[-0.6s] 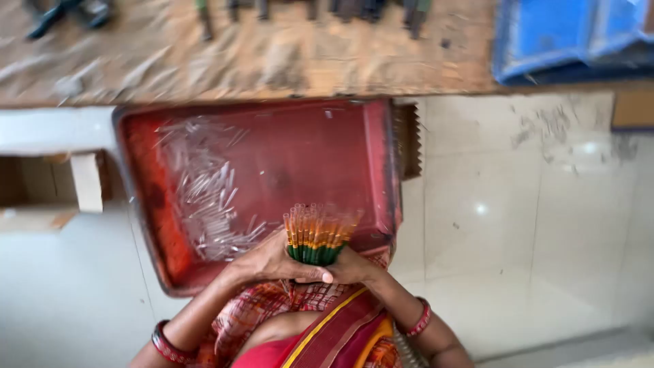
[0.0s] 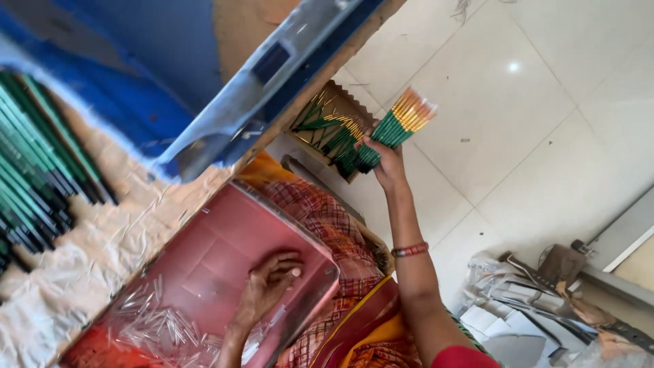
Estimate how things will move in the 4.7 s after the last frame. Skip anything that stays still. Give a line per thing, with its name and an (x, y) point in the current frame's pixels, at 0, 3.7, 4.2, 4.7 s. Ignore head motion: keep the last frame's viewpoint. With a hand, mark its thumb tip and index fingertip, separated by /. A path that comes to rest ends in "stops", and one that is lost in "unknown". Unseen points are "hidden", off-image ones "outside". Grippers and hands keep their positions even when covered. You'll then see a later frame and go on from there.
right hand: (366, 139)/(374, 124) outside unknown

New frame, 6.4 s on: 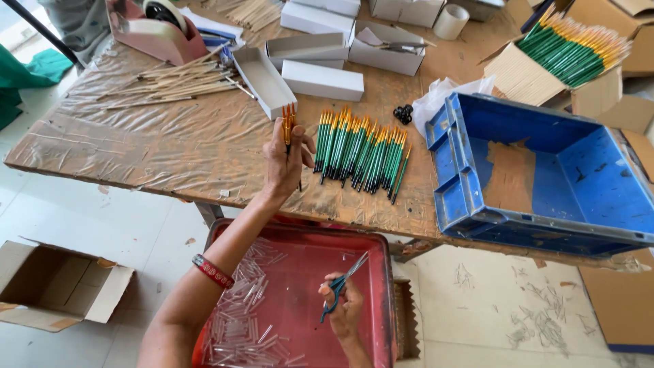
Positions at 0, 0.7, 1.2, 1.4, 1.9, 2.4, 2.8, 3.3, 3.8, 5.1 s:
teal-handled scissors: (340, 283) (346, 305) (339, 312) (337, 312) (342, 312) (340, 310) (339, 313) (335, 312) (334, 314) (337, 309)
small bunch of green paintbrushes: (288, 138) (307, 285) (305, 289) (304, 290) (300, 295) (285, 300) (293, 276) (295, 280) (294, 282) (302, 273)
left hand: (301, 129)/(306, 128) (322, 281)/(334, 277) (319, 285)/(332, 279) (317, 285)/(330, 280) (312, 292)/(325, 286) (299, 308)/(298, 300) (315, 279)/(328, 273) (315, 280)/(328, 276) (312, 284)/(326, 278) (322, 277)/(333, 269)
right hand: (324, 287)/(329, 278) (331, 319)/(336, 314) (327, 332)/(327, 323) (324, 332)/(326, 324) (326, 326)/(331, 321) (325, 322)/(328, 318) (323, 330)/(325, 320) (321, 331)/(324, 321) (319, 334)/(327, 326) (323, 327)/(326, 318)

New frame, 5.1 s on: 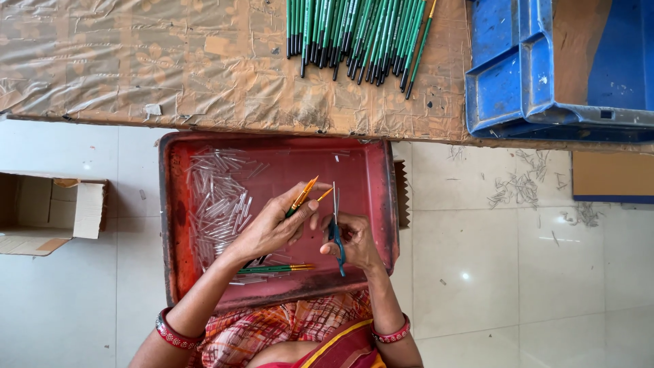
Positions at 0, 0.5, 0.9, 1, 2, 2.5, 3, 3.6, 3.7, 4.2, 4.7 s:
teal-handled scissors: (336, 225) (334, 222) (349, 213) (347, 211) (335, 215) (346, 209) (340, 215) (337, 221) (336, 221) (341, 213) (343, 214)
small bunch of green paintbrushes: (287, 216) (287, 216) (275, 221) (282, 213) (286, 208) (266, 232) (283, 214) (288, 211) (289, 211) (284, 213) (280, 211)
left hand: (316, 205)/(330, 187) (315, 205)/(328, 185) (290, 214)/(293, 194) (299, 208)/(298, 191) (313, 198)/(330, 176) (289, 227)/(296, 208) (313, 203)/(314, 213) (316, 198)/(331, 181) (317, 199)/(331, 180) (307, 202)/(324, 187) (308, 209)/(303, 189)
right hand: (321, 252)/(324, 232) (317, 243)/(327, 231) (330, 231)/(334, 217) (329, 232)/(333, 217) (318, 239)/(325, 223) (327, 229)/(333, 216) (322, 237)/(327, 221) (322, 248)/(323, 225) (322, 247)/(323, 225) (323, 233)/(330, 220) (325, 237)/(329, 219)

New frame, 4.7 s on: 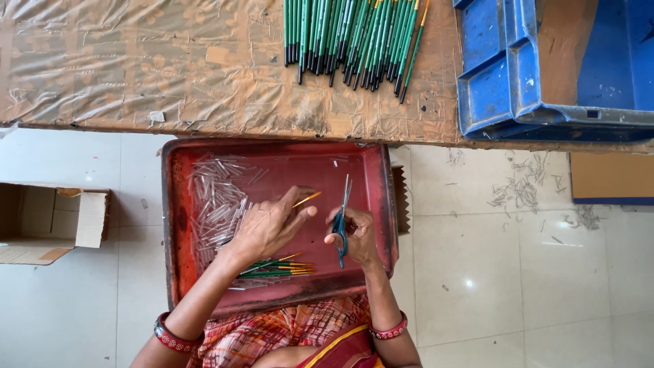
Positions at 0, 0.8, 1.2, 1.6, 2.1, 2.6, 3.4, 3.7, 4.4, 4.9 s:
teal-handled scissors: (341, 218) (336, 224) (331, 221) (348, 213) (353, 209) (348, 214) (346, 206) (348, 213) (337, 232) (333, 231)
small bunch of green paintbrushes: (280, 215) (293, 215) (286, 217) (266, 274) stops
small bunch of green paintbrushes: (294, 29) (294, 29) (294, 29) (294, 29) (294, 29) outside outside (284, 186) (290, 231) (286, 229)
left hand: (307, 213)/(302, 194) (311, 202)/(327, 183) (300, 208)/(317, 187) (291, 235)/(297, 222) outside outside outside (310, 134)/(327, 141) (318, 214)/(334, 196) (312, 212)/(328, 195)
right hand: (324, 239)/(328, 223) (319, 247)/(324, 229) (315, 241)/(325, 230) (326, 225)/(336, 215) (330, 218)/(343, 206) (325, 222)/(340, 209) (323, 217)/(334, 205) (324, 223)/(335, 210) (321, 257)/(324, 239) (316, 257)/(323, 236)

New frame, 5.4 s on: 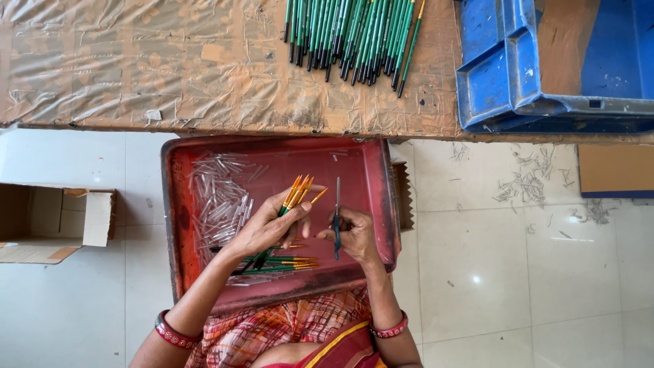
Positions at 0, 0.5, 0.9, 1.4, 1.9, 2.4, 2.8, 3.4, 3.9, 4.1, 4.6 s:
teal-handled scissors: (337, 218) (340, 218) (340, 220) (342, 204) (339, 202) (341, 203) (343, 207) (345, 203) stops
small bunch of green paintbrushes: (280, 219) (277, 223) (287, 218) (300, 225) (297, 225) (298, 226) (297, 226) (300, 228) stops
left hand: (305, 206)/(319, 190) (306, 216)/(305, 200) (314, 200)/(320, 205) (316, 193)/(329, 202) (314, 191)/(328, 200) (315, 191)/(329, 199) (313, 192)/(326, 201) (316, 196)/(329, 202) stops
right hand: (320, 236)/(330, 225) (322, 237)/(330, 225) (320, 240)/(327, 216) (338, 208)/(348, 189) (346, 210)/(347, 194) (344, 209)/(346, 196) (327, 212)/(347, 192) (351, 208)/(352, 190) (349, 206)/(353, 195) stops

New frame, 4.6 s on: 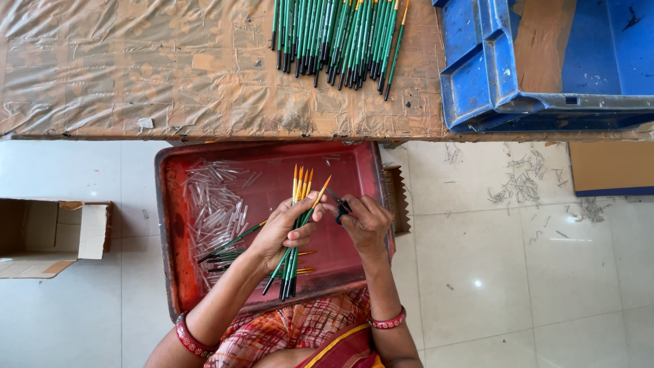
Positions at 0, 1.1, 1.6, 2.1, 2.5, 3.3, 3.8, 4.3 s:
teal-handled scissors: (340, 204) (336, 208) (337, 204) (338, 201) (354, 199) (332, 223) (330, 222) (343, 210)
small bunch of green paintbrushes: (294, 230) (289, 225) (289, 223) (289, 223) (256, 244) (282, 223) (281, 222) (276, 234)
left hand: (311, 195)/(323, 201) (313, 197)/(317, 204) (312, 194)/(317, 200) (309, 193)/(314, 199) (268, 231)/(273, 223) (313, 207)/(326, 185) (311, 208)/(324, 186) (298, 227)/(303, 207)
right hand: (339, 203)/(347, 199) (340, 207)/(343, 191) (343, 206)/(344, 195) (334, 198)/(347, 197) (333, 196)/(353, 187) (316, 248)/(317, 226) (314, 245)/(319, 226) (323, 221)/(334, 212)

